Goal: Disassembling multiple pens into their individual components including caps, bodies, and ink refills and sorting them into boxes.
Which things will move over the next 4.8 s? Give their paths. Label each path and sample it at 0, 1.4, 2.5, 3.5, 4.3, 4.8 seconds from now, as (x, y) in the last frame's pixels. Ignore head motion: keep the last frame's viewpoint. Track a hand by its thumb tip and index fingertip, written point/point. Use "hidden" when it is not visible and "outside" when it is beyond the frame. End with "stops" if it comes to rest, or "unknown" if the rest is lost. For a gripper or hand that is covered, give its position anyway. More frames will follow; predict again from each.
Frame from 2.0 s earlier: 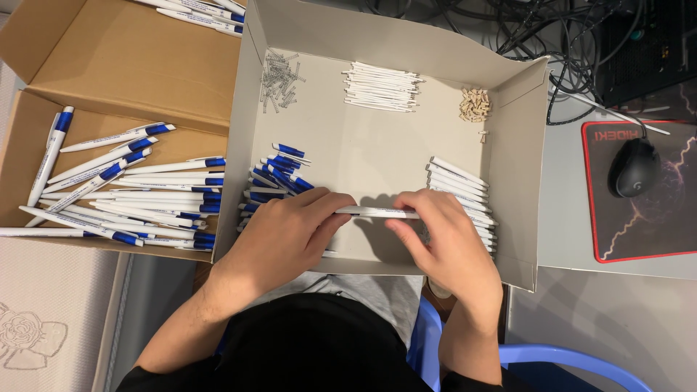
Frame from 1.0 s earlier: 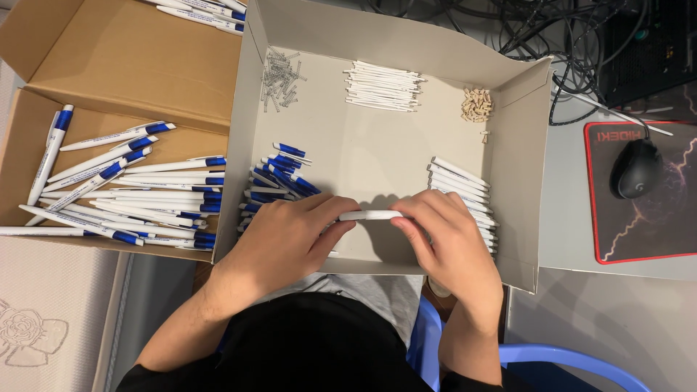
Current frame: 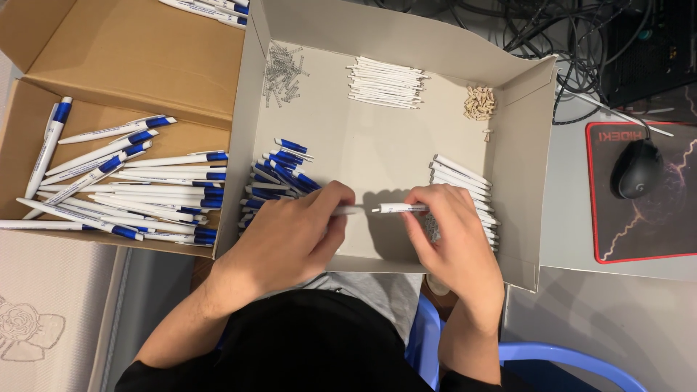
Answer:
white pen barrel: (419, 207) (460, 200) hidden hidden hidden hidden
blue pen cap with white clip: (335, 210) (271, 214) (237, 203) hidden (227, 222) (216, 213)
thin white ink refill: hidden (376, 202) (343, 185) (360, 212) (325, 201) (312, 187)
left hand: (339, 221)/(352, 209) (308, 214)/(285, 221) (283, 195)/(245, 214) (307, 211)/(275, 227) (267, 209)/(231, 228) (259, 199)/(222, 215)
right hand: (406, 214)/(406, 205) (453, 206)/(453, 195) (467, 229)/(474, 227) (408, 223)/(406, 229) (327, 119)/(339, 125) (283, 82)/(312, 103)

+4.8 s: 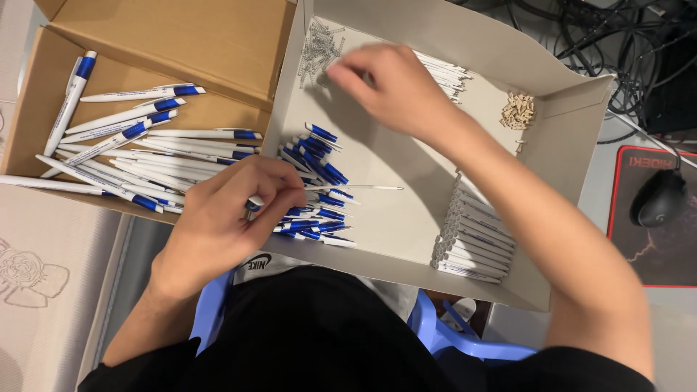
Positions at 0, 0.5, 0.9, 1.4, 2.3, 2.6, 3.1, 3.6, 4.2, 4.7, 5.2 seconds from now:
blue pen cap with white clip: (254, 204) (298, 195) (296, 195) (335, 199) (371, 235) (370, 231) (333, 197) hidden hidden hidden hidden
thin white ink refill: (353, 187) (419, 160) hidden hidden hidden hidden hidden hidden hidden hidden hidden
left hand: (297, 193)/(261, 207) (337, 200)/(308, 203) (283, 208)/(300, 191) (327, 206)/(350, 184) (365, 238)/(385, 222) (355, 230)/(373, 219) (321, 209)/(329, 189) (295, 200)/(276, 210) (202, 111)/(193, 103) (156, 105)/(153, 79) (168, 107)/(157, 84)
right hand: (330, 68)/(355, 94) (407, 166)/(401, 169) (452, 81)/(450, 84) (405, 169)/(385, 178) (384, 231)/(352, 228) (386, 232)/(363, 226) (424, 193)/(413, 187) (553, 109)/(548, 115) (529, 109)/(545, 128) (504, 193)/(503, 195) (490, 239)/(487, 238)

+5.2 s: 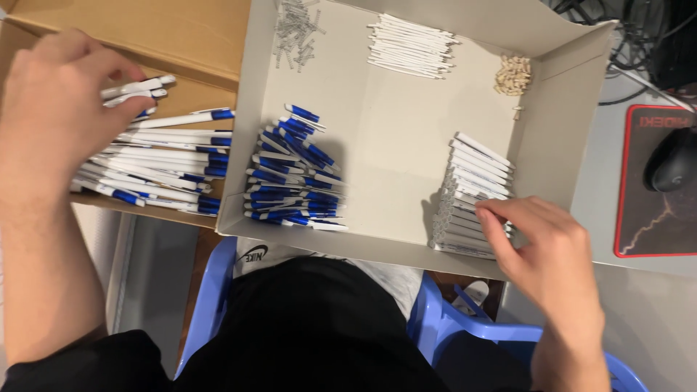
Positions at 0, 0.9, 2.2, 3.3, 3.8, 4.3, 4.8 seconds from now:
white pen barrel with refill: (109, 93) (394, 210) (439, 209) (435, 196) stops
blue pen cap with white clip: (157, 83) (315, 201) (377, 199) (369, 189) stops
left hand: (147, 101)/(132, 77) (361, 217)/(351, 200) (379, 206)/(381, 191) (369, 197)/(374, 183) stops
right hand: (484, 213)/(481, 212) (439, 243)/(472, 176) (466, 206)/(458, 242) (462, 203)/(455, 212) (470, 198)/(464, 230) (485, 198)/(456, 214) (466, 203)/(460, 215)

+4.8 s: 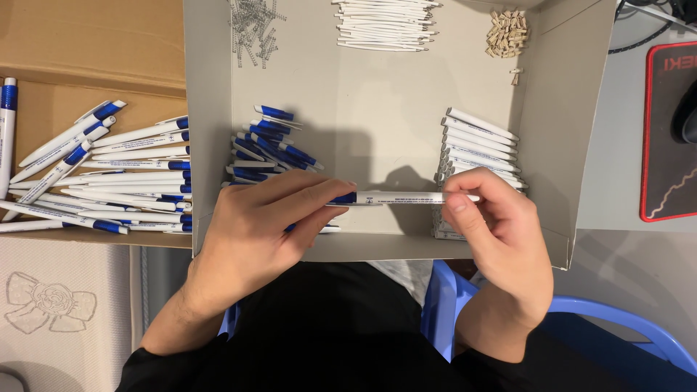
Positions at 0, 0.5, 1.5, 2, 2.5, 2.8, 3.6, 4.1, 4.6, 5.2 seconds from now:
white pen barrel with refill: (412, 198) (412, 198) (413, 203) (417, 200) (417, 200) (416, 203) (417, 204) (423, 202) (432, 201) (450, 189)
right hand: (454, 195)/(449, 207) (452, 198)/(450, 213) (466, 190)/(445, 231) (452, 200)/(433, 199) (443, 202)/(435, 204) (446, 198)/(439, 219) (434, 211)/(425, 193) (435, 210)/(428, 197) (442, 208)/(435, 198) (465, 200)/(457, 193)

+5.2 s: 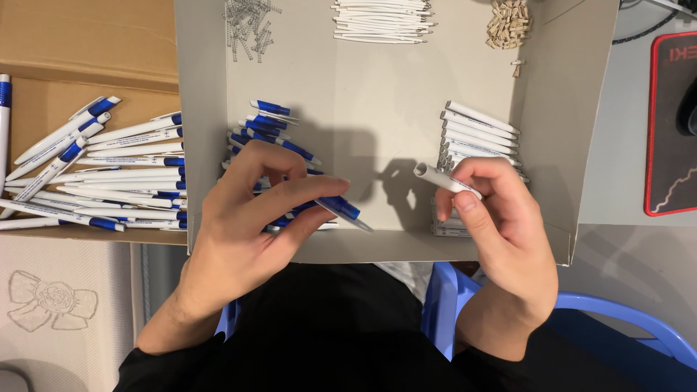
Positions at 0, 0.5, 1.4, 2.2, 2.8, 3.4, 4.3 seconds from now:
white pen barrel with refill: (449, 183) (463, 159) (429, 178) (420, 182) (464, 154) (451, 175) (307, 195)
blue pen cap with white clip: (340, 207) (335, 205) (344, 209) (358, 216) (284, 174) hidden hidden
left hand: (330, 203)/(338, 186) (336, 216)/(337, 196) (325, 213)/(340, 197) (365, 228)/(370, 188) (261, 185)/(279, 155) (205, 185)/(241, 196) (309, 197)/(315, 184)
right hand: (463, 195)/(456, 188) (471, 191)/(459, 181) (403, 177)/(424, 228) (375, 203)/(366, 233) (412, 187)/(405, 196) (406, 201)/(396, 203) (511, 52)/(509, 48)

